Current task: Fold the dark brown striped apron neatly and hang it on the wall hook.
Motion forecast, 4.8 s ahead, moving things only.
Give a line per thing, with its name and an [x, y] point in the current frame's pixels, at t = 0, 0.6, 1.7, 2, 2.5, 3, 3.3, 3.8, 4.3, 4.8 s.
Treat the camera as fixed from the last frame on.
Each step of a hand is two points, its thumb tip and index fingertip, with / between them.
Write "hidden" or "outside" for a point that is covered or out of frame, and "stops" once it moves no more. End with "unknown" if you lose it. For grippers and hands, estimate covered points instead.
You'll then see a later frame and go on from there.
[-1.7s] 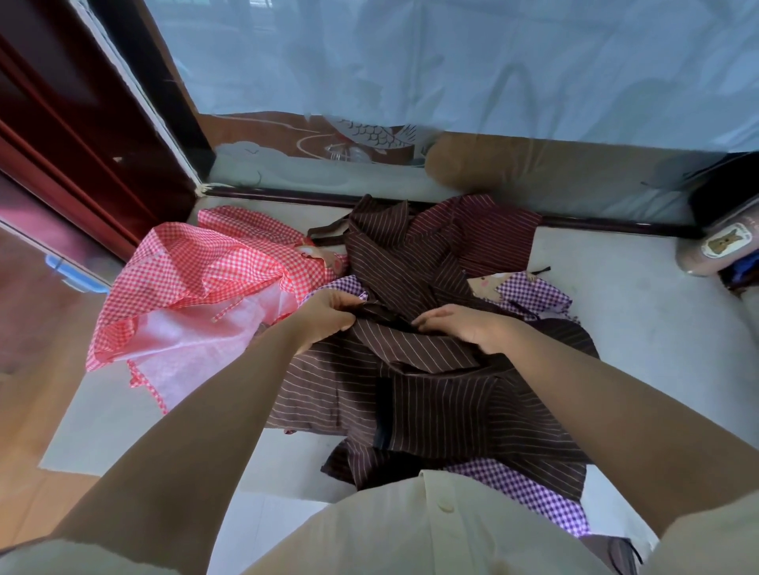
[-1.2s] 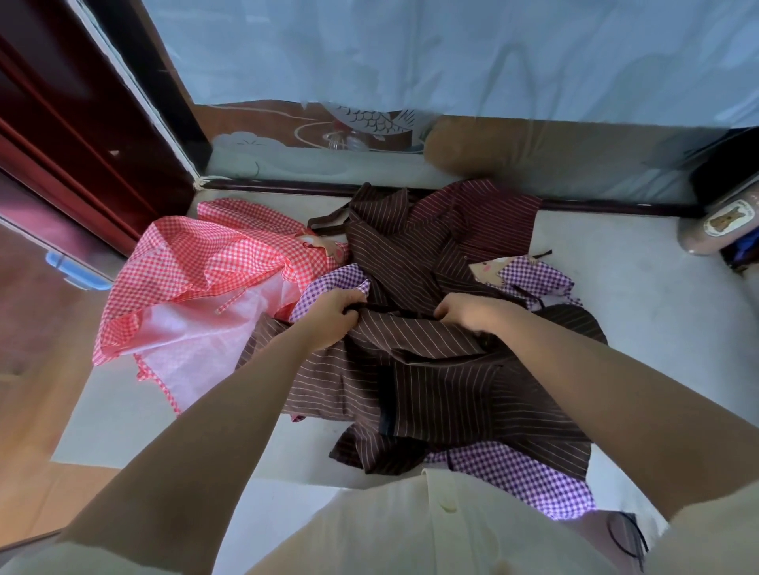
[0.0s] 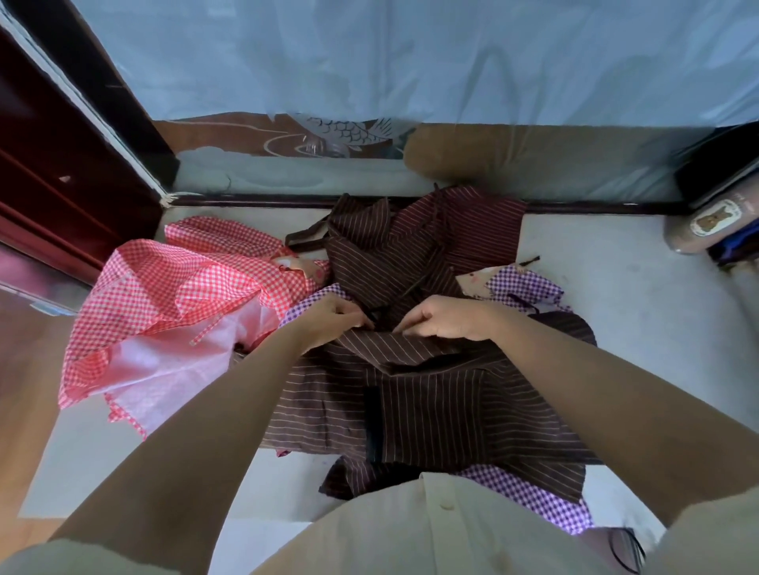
dark brown striped apron: [425, 394] [422, 394] [429, 395] [429, 390] [425, 388] [425, 390] [422, 395] [411, 408] [427, 498] outside
left hand: [363, 316]/[369, 331] [368, 324]/[368, 319] [354, 310]/[349, 298] [375, 300]/[374, 305] [383, 305]/[382, 310] [378, 294]/[383, 298] [381, 301]/[387, 305] [317, 395]/[312, 380] [320, 498]/[313, 494] outside
right hand: [399, 332]/[392, 334] [403, 301]/[404, 309] [393, 345]/[387, 339] [395, 321]/[387, 320] [391, 323]/[391, 316] [397, 312]/[401, 304] [395, 313]/[400, 298] [411, 343]/[410, 336] [449, 475]/[451, 460] outside

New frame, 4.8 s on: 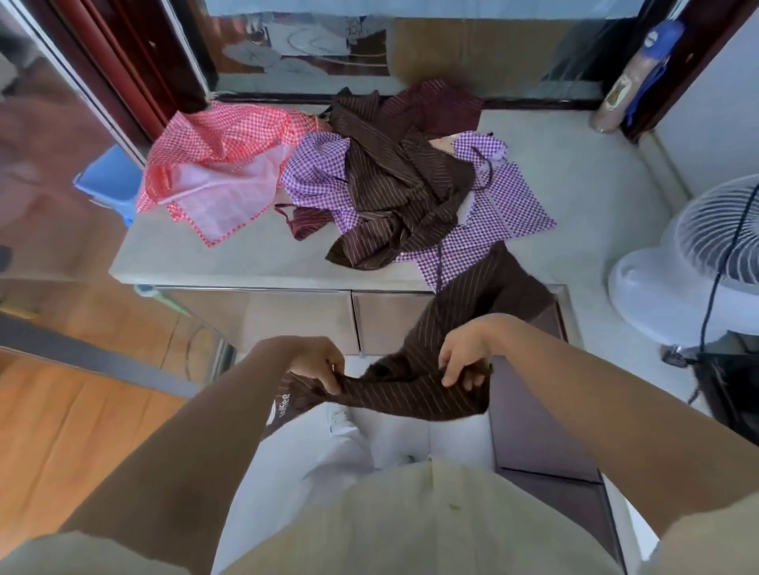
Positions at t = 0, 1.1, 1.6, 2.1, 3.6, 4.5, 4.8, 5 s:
dark brown striped apron: [427, 362] [359, 226] [395, 186] [428, 180] [418, 177] [418, 166] [420, 168] [422, 180]
left hand: [337, 395]/[335, 386] [345, 142]/[351, 147] [320, 96]/[325, 96] [348, 108]/[350, 103] [347, 117]/[345, 121] [345, 117]/[345, 122] [344, 107]/[334, 108] [377, 124]/[378, 121]
right hand: [448, 381]/[443, 378] [379, 233]/[390, 225] [432, 146]/[449, 146] [476, 142]/[474, 148] [398, 127]/[398, 127] [403, 69]/[403, 73] [405, 114]/[403, 114] [408, 143]/[414, 146]

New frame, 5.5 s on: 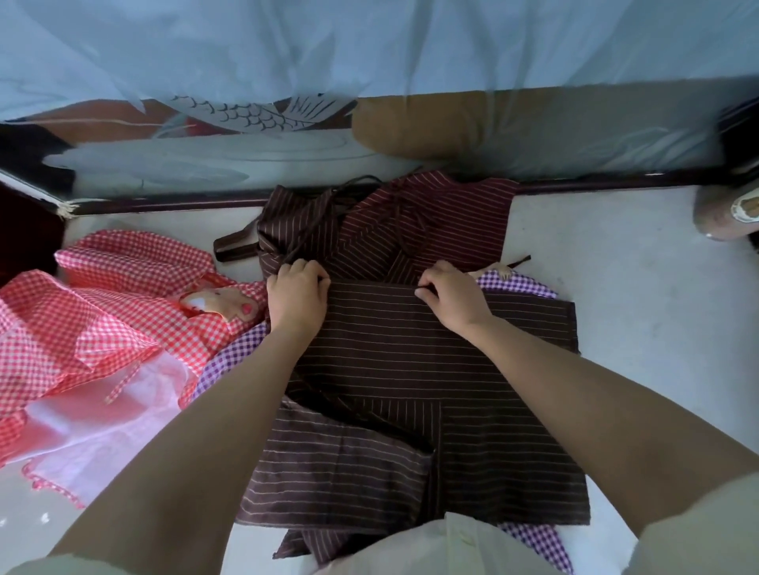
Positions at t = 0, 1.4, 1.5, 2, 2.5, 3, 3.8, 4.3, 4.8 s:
dark brown striped apron: [417, 403] [434, 398] [441, 395] [440, 395] [438, 407] [413, 456] [456, 437] [480, 416] [481, 410]
left hand: [323, 275]/[324, 274] [401, 281]/[390, 275] [407, 287]/[394, 274] [426, 378]/[409, 354] [377, 419]/[369, 395] [323, 512]/[283, 440] [353, 488]/[325, 443] [401, 442]/[344, 418] [383, 439]/[357, 432]
right hand: [416, 288]/[419, 284] [558, 295]/[564, 297] [568, 294]/[573, 289] [497, 386]/[502, 350] [461, 407]/[458, 385] [411, 397]/[408, 399] [504, 451]/[512, 453] [583, 453]/[580, 441] [589, 454]/[586, 456]

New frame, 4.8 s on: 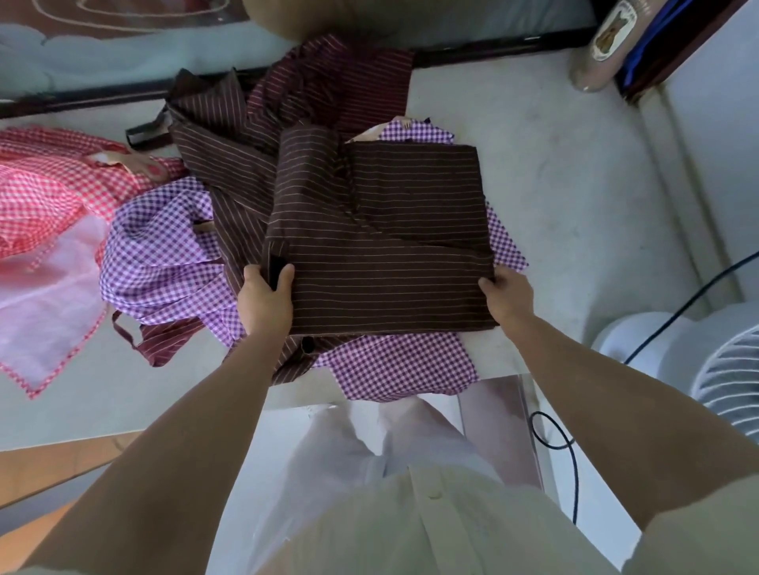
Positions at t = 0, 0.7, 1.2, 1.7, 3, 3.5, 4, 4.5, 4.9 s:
dark brown striped apron: [379, 239] [385, 242] [366, 241] [361, 227] [362, 222] [372, 229] [372, 231] [373, 233] [373, 238]
left hand: [287, 263]/[268, 269] [289, 239]/[275, 243] [289, 166]/[288, 184] [271, 135]/[282, 121] [279, 137]/[276, 121] [333, 220]/[317, 183] [332, 253]/[324, 217] [333, 272]/[326, 236] [319, 346]/[312, 289]
right hand: [483, 275]/[483, 282] [378, 271]/[378, 253] [307, 175]/[317, 173] [308, 147]/[303, 160] [324, 154]/[326, 159] [350, 218]/[352, 189] [378, 253]/[387, 219] [372, 279]/[371, 241] [353, 308]/[353, 260]

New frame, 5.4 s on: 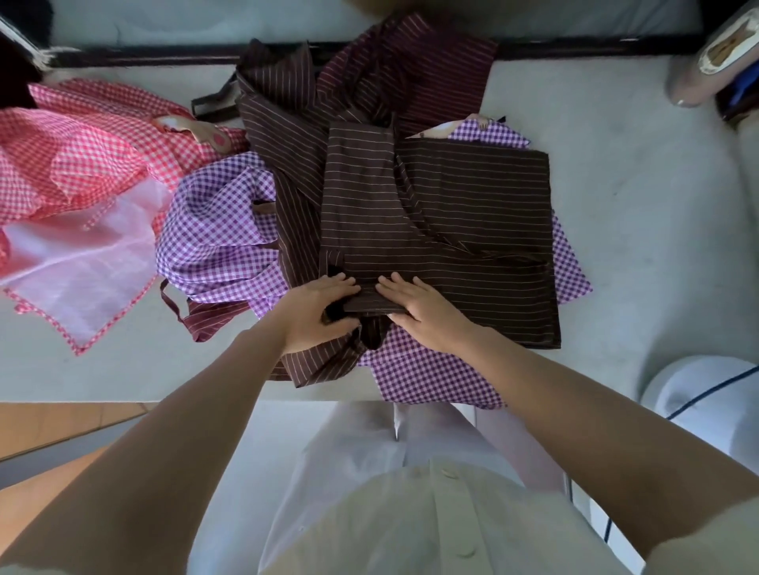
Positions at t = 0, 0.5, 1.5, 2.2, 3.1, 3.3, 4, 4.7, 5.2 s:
dark brown striped apron: [436, 231] [441, 228] [444, 201] [437, 204] [433, 197] [435, 199] [429, 203] [416, 197] [423, 196]
left hand: [354, 319]/[358, 278] [341, 289]/[365, 267] [355, 243]/[348, 217] [340, 181]/[330, 197] [399, 183]/[395, 157] [416, 201]/[408, 170] [394, 209]/[388, 173] [339, 205]/[323, 173] [378, 234]/[379, 249]
right hand: [389, 311]/[377, 282] [406, 278]/[393, 295] [546, 215]/[552, 205] [546, 205]/[545, 215] [541, 196]/[549, 208] [524, 190]/[556, 168] [412, 201]/[419, 170] [417, 207]/[423, 174] [412, 179]/[414, 148]

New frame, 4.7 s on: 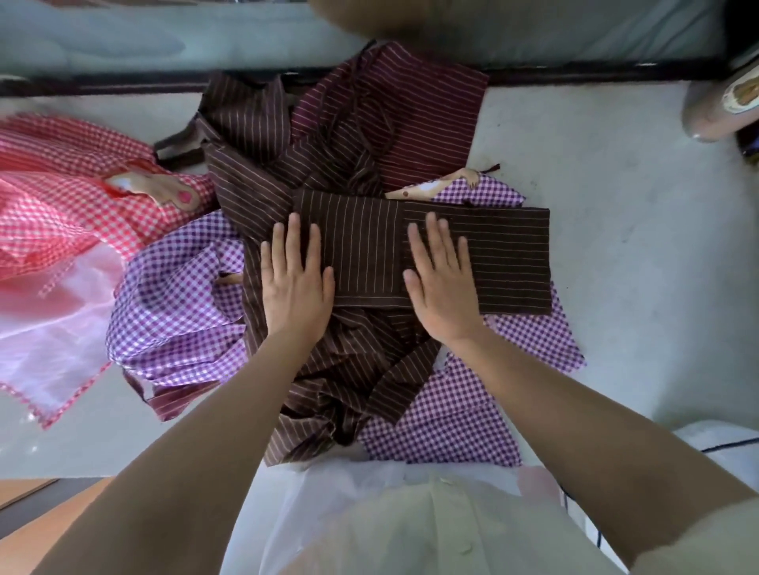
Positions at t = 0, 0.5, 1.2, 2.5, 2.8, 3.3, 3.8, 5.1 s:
dark brown striped apron: [409, 255] [418, 251] [415, 266] [430, 297] [442, 287] [460, 292] [445, 296] [451, 276]
left hand: [325, 265]/[306, 229] [368, 297]/[370, 309] [366, 245]/[368, 248] [390, 326]/[383, 316] [390, 316]/[391, 306] [405, 310]/[394, 303] [395, 307]/[381, 296] [426, 305]/[417, 268]
right hand: [410, 267]/[417, 227] [405, 231]/[406, 195] [431, 220]/[427, 222] [465, 338]/[462, 335] [482, 321]/[476, 315] [491, 328]/[496, 318] [486, 313]/[486, 320] [485, 289]/[483, 297]

